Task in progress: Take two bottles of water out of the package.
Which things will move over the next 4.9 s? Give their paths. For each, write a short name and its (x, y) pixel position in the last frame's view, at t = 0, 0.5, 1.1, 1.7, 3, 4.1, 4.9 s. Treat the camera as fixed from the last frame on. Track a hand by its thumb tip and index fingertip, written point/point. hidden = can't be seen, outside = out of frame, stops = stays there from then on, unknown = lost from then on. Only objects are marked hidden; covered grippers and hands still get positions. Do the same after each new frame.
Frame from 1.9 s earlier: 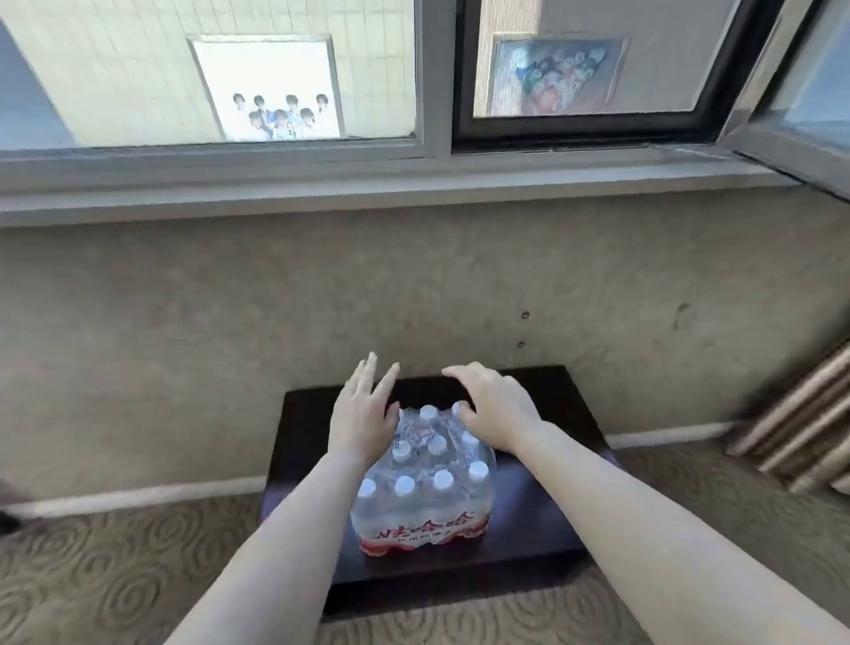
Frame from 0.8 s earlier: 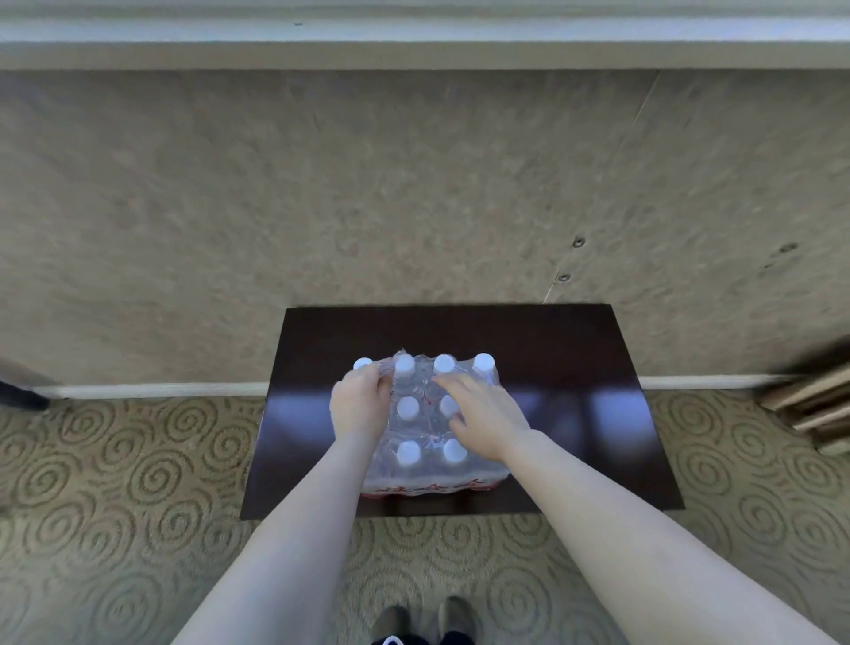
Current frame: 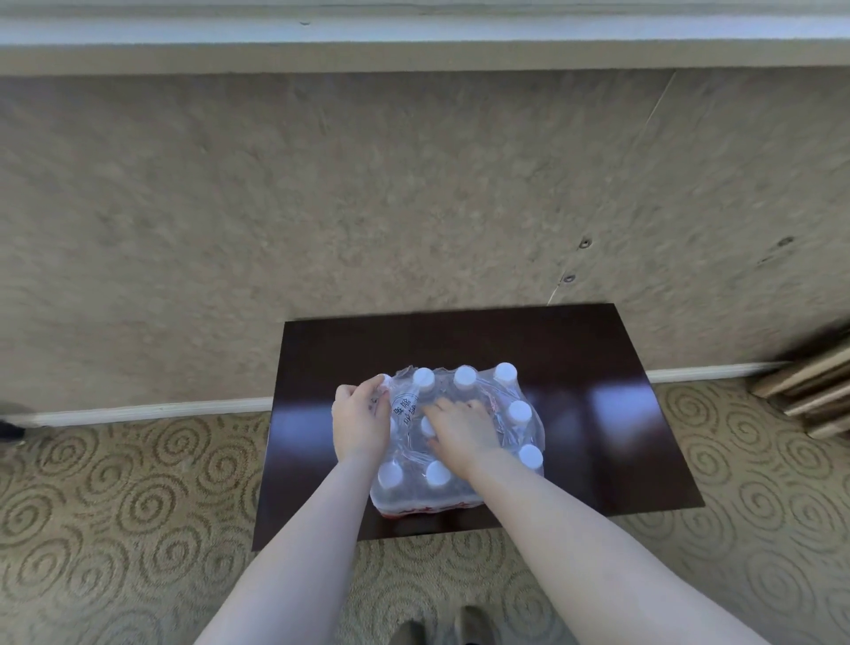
clear water bottle with white cap: hidden (434, 428) (434, 366) (418, 369) (405, 383) (403, 385) (317, 348)
clear water bottle with white cap: hidden hidden hidden hidden (494, 341) (485, 337) (405, 336)
left hand: (383, 390)/(381, 374) (382, 395)/(377, 381) (422, 434)/(451, 346) (435, 430)/(439, 368) (424, 430)/(441, 382) (420, 436)/(444, 391) (348, 397)/(360, 320)
right hand: (436, 428)/(422, 406) (433, 423)/(437, 403) (437, 290)/(439, 282) (485, 377)/(488, 391) (518, 251)/(525, 256) (459, 354)/(497, 304) (385, 354)/(382, 292)

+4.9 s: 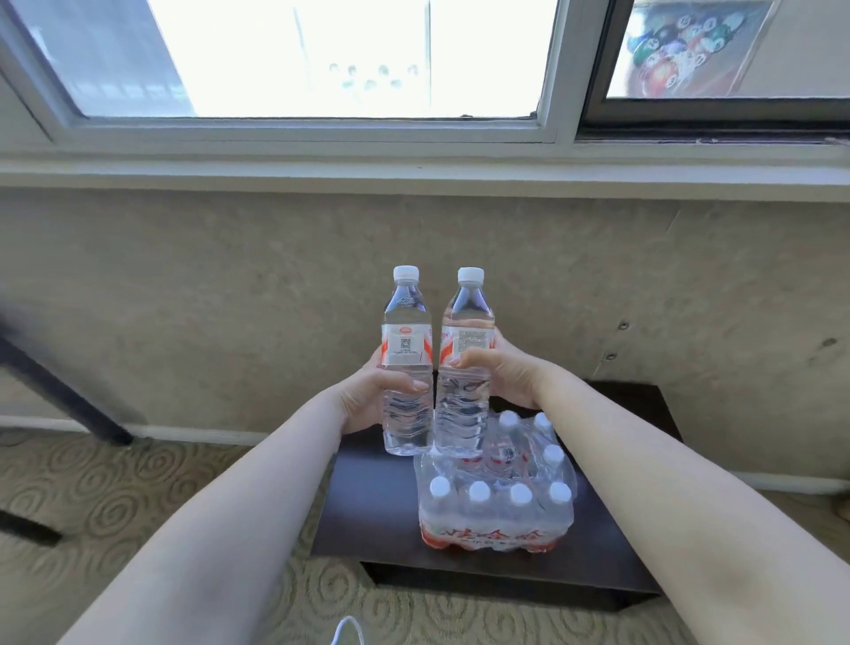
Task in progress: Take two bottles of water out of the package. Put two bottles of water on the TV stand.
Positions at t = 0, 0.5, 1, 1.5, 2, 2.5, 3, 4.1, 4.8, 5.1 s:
clear water bottle with white cap: (406, 362) (260, 426) outside outside outside outside outside outside outside outside
clear water bottle with white cap: (465, 363) (338, 392) (93, 485) outside outside outside outside outside outside outside
left hand: (424, 396)/(436, 349) (294, 458)/(295, 396) outside outside outside outside outside outside outside outside
right hand: (452, 369)/(451, 334) (323, 401)/(318, 374) (25, 517)/(51, 474) outside outside outside outside outside outside outside

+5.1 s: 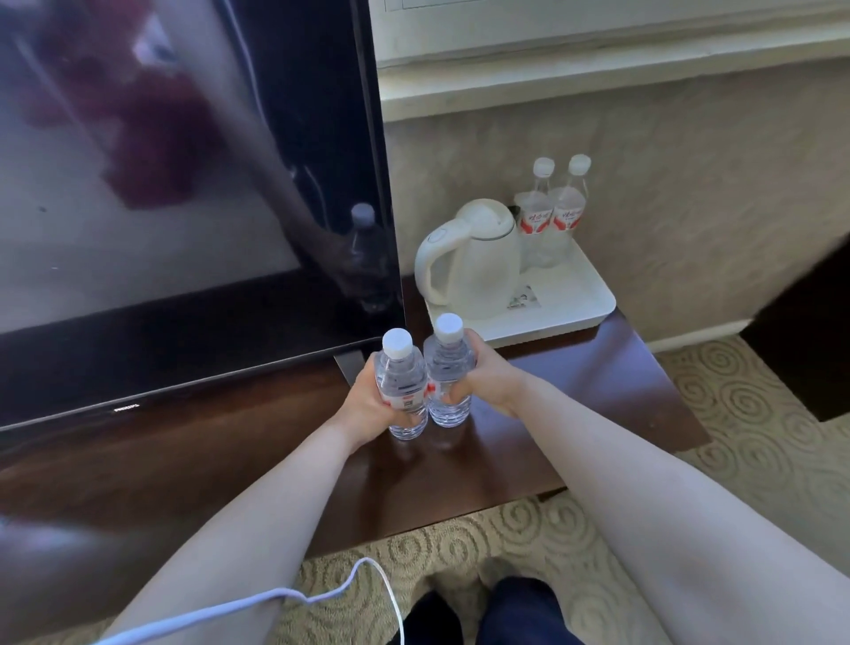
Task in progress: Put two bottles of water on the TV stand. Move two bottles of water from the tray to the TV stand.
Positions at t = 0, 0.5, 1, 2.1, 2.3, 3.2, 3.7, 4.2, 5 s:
clear water bottle with white cap: (449, 371) (452, 376) (453, 379) (503, 365) stops
clear water bottle with red and white label: (535, 214) (535, 214) (535, 214) (535, 214) (535, 216) (539, 225) (581, 246) (573, 350) (572, 368)
clear water bottle with red and white label: (568, 210) (568, 210) (568, 210) (568, 210) (567, 214) (571, 218) (627, 225) (616, 327) (622, 364)
left hand: (419, 423)/(410, 361) (422, 429)/(408, 371) (407, 442)/(365, 413) (567, 216)/(562, 204) (548, 198)/(543, 167) (567, 190)/(553, 178) (629, 205)/(609, 186) (612, 320)/(589, 298) (605, 344)/(582, 319)
right hand: (455, 405)/(440, 346) (454, 412)/(447, 354) (475, 416)/(450, 364) (620, 237)/(595, 218) (608, 221)/(590, 195) (581, 216)/(580, 181) (642, 216)/(639, 176) (625, 323)/(615, 282) (626, 372)/(619, 325)

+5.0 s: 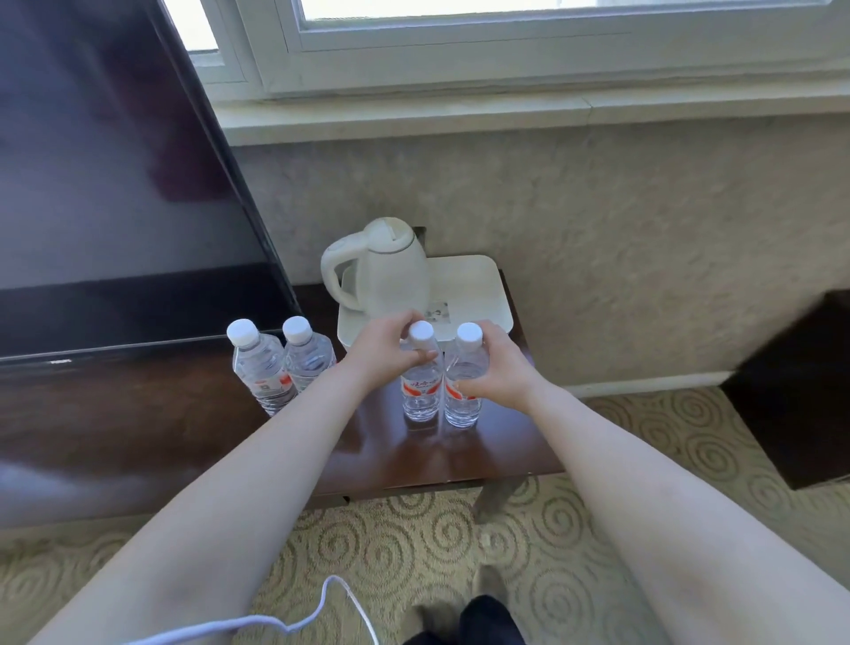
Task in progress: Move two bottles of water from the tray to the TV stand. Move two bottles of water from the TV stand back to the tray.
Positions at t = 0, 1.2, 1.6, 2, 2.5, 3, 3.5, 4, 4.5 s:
clear water bottle with white cap: (263, 370) (261, 375) (263, 373) (260, 377) (233, 233) (454, 178) (465, 215) (451, 234) (444, 234)
clear water bottle with white cap: (309, 359) (298, 373) (305, 369) (301, 367) (277, 190) (502, 176) (503, 208) (486, 228) (483, 222)
left hand: (433, 354)/(423, 330) (256, 390)/(237, 317) (269, 346)/(261, 319) (270, 392)/(266, 347) (255, 247)/(234, 162) (469, 187)/(468, 129) (476, 224)/(468, 194) (462, 234)/(446, 200) (453, 227)/(440, 196)
right hand: (458, 384)/(458, 339) (289, 380)/(323, 308) (299, 379)/(306, 344) (302, 381)/(299, 340) (279, 202)/(259, 150) (496, 185)/(487, 146) (504, 224)/(495, 193) (486, 242)/(479, 218) (478, 224)/(469, 203)

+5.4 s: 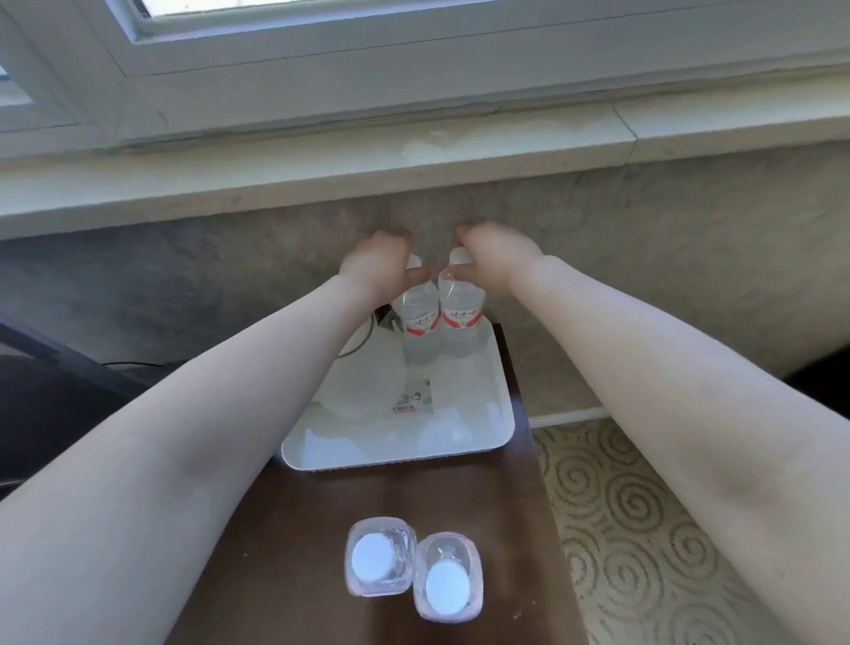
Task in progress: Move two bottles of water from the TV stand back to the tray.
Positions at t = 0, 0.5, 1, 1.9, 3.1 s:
clear water bottle with white cap: (418, 313) (417, 313) (419, 313) (411, 315) (377, 425)
clear water bottle with white cap: (461, 305) (460, 309) (460, 309) (455, 311) (435, 429)
left hand: (427, 268)/(398, 255) (425, 282)/(417, 250) (423, 280)/(419, 254) (395, 282)/(410, 234) (258, 430)/(285, 395)
right hand: (446, 269)/(459, 247) (467, 279)/(464, 261) (470, 278)/(460, 252) (463, 278)/(460, 240) (454, 396)/(451, 359)

